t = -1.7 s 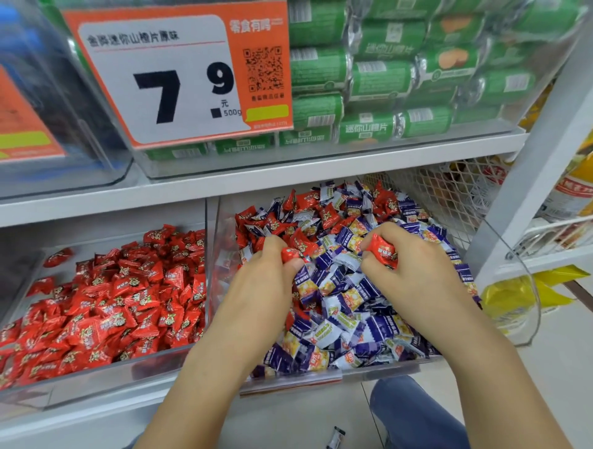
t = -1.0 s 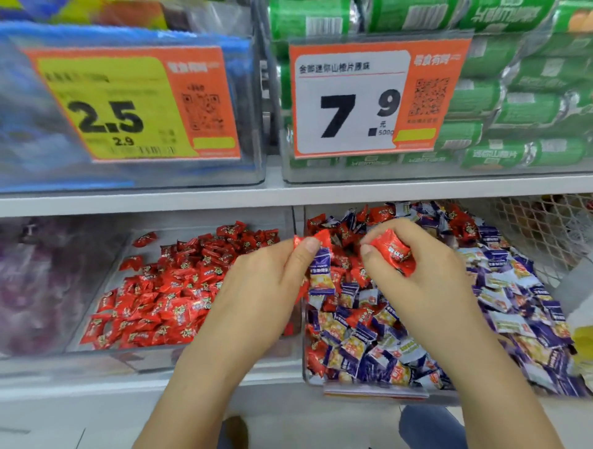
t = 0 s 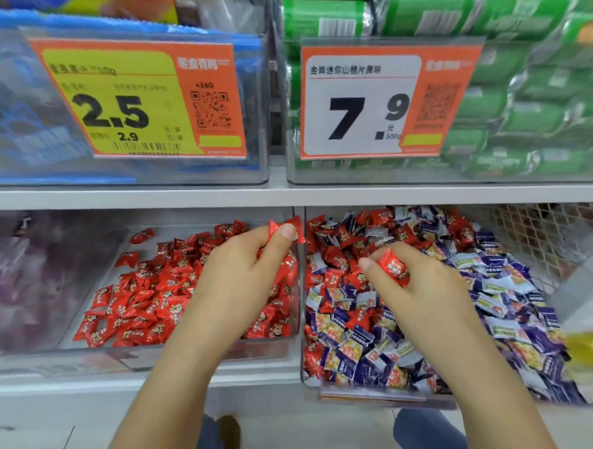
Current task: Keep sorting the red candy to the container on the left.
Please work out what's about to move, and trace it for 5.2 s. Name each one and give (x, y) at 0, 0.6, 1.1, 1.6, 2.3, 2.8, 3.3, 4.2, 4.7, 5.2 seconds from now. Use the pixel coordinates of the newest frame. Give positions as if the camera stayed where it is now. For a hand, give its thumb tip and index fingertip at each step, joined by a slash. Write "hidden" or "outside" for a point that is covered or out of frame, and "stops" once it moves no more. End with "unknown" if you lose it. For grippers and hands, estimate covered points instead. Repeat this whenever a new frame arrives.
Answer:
handful of red candies: hidden hidden hidden hidden hidden hidden (378, 279) (371, 287) (394, 296) (362, 279)
handful of red candies: hidden hidden hidden hidden hidden hidden (446, 281) (389, 274) (488, 272) (423, 294)
left hand: (291, 223)/(265, 269) (186, 246)/(187, 249) (329, 298)/(302, 234) (321, 309)/(311, 236) (356, 251)/(364, 216) (400, 309)/(390, 275) (394, 281)/(397, 269) (377, 281)/(366, 266) (409, 297)/(394, 275) (381, 274)/(371, 267)
right hand: (361, 255)/(366, 269) (230, 259)/(236, 236) (351, 268)/(345, 248) (301, 248)/(299, 243) (443, 290)/(427, 276) (391, 292)/(379, 246) (444, 279)/(414, 257) (381, 270)/(382, 254) (443, 264)/(456, 275) (407, 285)/(404, 294)

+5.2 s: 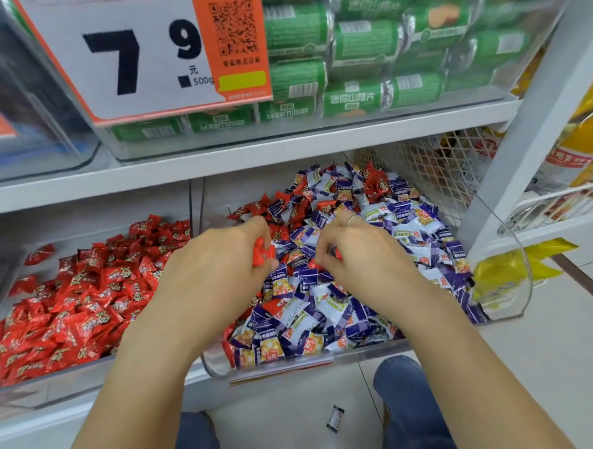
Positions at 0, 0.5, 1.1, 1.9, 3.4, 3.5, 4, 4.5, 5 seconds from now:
handful of red candies: (262, 253) (261, 252) (259, 252) (105, 256) hidden hidden hidden hidden hidden
handful of red candies: (335, 254) (375, 215) (320, 200) (288, 216) hidden hidden hidden hidden hidden
left hand: (281, 243)/(270, 238) (280, 292)/(295, 270) (270, 240)/(253, 218) (115, 252)/(102, 226) (223, 300)/(208, 235) (225, 300)/(201, 232) (223, 287)/(190, 224) (316, 245)/(317, 204) (316, 246)/(323, 234)
right hand: (319, 248)/(317, 258) (342, 207)/(349, 215) (308, 200)/(313, 190) (270, 220)/(278, 203) (231, 295)/(227, 249) (232, 293)/(233, 252) (288, 259)/(313, 219) (352, 245)/(347, 236) (366, 234)/(371, 225)

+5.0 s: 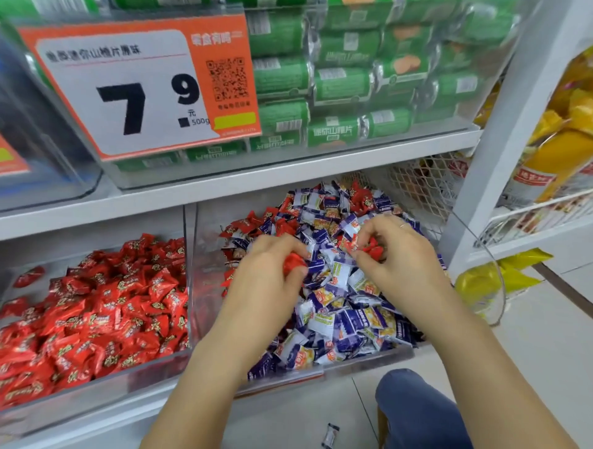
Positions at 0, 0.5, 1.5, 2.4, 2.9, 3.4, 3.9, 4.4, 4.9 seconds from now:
handful of red candies: (294, 264) (272, 257) (280, 234) (122, 255) hidden hidden hidden hidden hidden
handful of red candies: (372, 249) (376, 262) (386, 236) (325, 257) (320, 270) (274, 238) (250, 266) (258, 269) (238, 285)
left hand: (306, 263)/(312, 251) (275, 255)/(283, 251) (296, 228)/(297, 224) (119, 256)/(136, 251) (118, 257)/(130, 246) (199, 264)/(189, 241) (200, 270)/(191, 242) (201, 268)/(190, 240) (203, 264)/(191, 240)
right hand: (353, 250)/(357, 242) (355, 269)/(350, 255) (378, 237)/(359, 217) (315, 257)/(296, 241) (308, 270)/(287, 254) (278, 236)/(266, 237) (267, 270)/(232, 278) (230, 297)/(232, 263) (211, 312)/(216, 272)

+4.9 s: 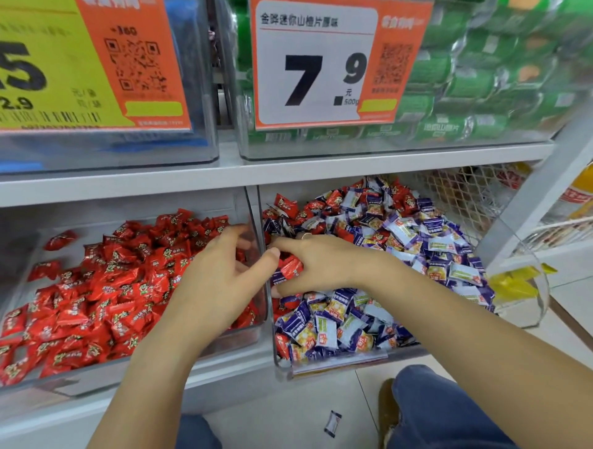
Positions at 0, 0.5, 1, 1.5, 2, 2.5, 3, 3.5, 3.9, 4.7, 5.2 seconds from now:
handful of red candies: (291, 268) (352, 217) (320, 258) (261, 258) hidden hidden hidden hidden hidden hidden hidden
left hand: (279, 243)/(255, 218) (277, 245)/(254, 222) (278, 244)/(255, 222) (171, 236)/(172, 224) (74, 265)/(84, 250) (430, 289)/(417, 260) (451, 326)/(467, 295) (352, 248)/(348, 219) (473, 254)/(465, 218) (411, 291)/(405, 257) (424, 229)/(378, 222)
right hand: (268, 292)/(266, 253) (325, 231)/(340, 228) (312, 275)/(325, 264) (223, 282)/(229, 279) (270, 261)/(255, 259) (547, 253)/(549, 242) (522, 272)/(514, 253) (535, 275)/(519, 254) (537, 273)/(523, 254) (535, 281)/(523, 255) (539, 275)/(522, 258)

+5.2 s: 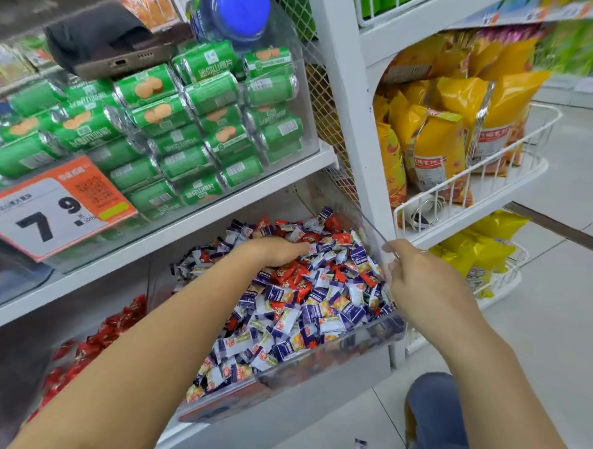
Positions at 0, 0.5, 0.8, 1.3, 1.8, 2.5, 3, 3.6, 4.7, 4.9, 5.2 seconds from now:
handful of red candies: hidden hidden hidden hidden (276, 266) (225, 257) (232, 286) (241, 295) (300, 316) (288, 306) (249, 271)
large handful of red candies: hidden hidden hidden hidden (346, 250) (331, 265) (292, 298) (286, 291) (334, 274) (321, 287) (325, 291)
left hand: (313, 243)/(289, 247) (324, 293)/(309, 246) (297, 300)/(290, 255) (285, 282)/(277, 256) (261, 256)/(271, 256) (212, 266)/(211, 275) (218, 280)/(212, 304) (245, 292)/(247, 289) (306, 320)/(310, 294) (293, 306)/(291, 290) (253, 272)/(254, 259)
right hand: (397, 255)/(386, 242) (399, 262)/(388, 244) (387, 248)/(386, 226) (303, 314)/(307, 285) (334, 250)/(317, 253) (317, 267)/(315, 262) (267, 314)/(254, 279) (270, 297)/(269, 285) (318, 280)/(317, 278) (295, 313)/(306, 284) (308, 306)/(306, 292)

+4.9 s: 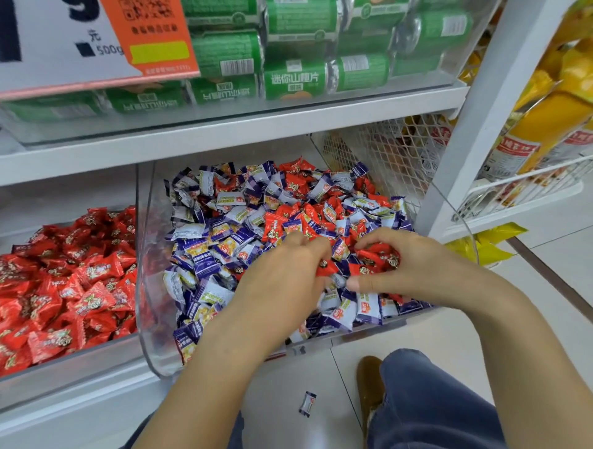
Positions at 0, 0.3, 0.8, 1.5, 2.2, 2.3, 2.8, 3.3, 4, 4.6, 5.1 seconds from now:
handful of red candies: (325, 268) (286, 217) (317, 215) (306, 219) (273, 203) (223, 218) outside hidden hidden hidden hidden
large handful of red candies: (376, 257) (373, 261) (409, 218) (347, 231) (377, 202) (355, 206) (80, 263) hidden hidden hidden hidden
red wrapped candy: hidden hidden hidden hidden hidden hidden hidden hidden hidden (294, 268) (317, 280)
left hand: (333, 271)/(332, 252) (292, 219)/(296, 203) (318, 211)/(316, 196) (311, 216)/(307, 199) (291, 203)/(281, 190) (251, 219)/(238, 206) (12, 264)/outside outside (192, 220)/(135, 178) (176, 202)/(181, 193) (273, 253)/(283, 221)
right hand: (344, 281)/(348, 248) (347, 274)/(348, 257) (386, 213)/(388, 205) (331, 236)/(344, 215) (364, 194)/(363, 204) (342, 198)/(340, 207) (49, 264)/(57, 250) (52, 275)/(36, 252) (302, 203)/(317, 187) (290, 210)/(260, 233) (300, 294)/(296, 237)

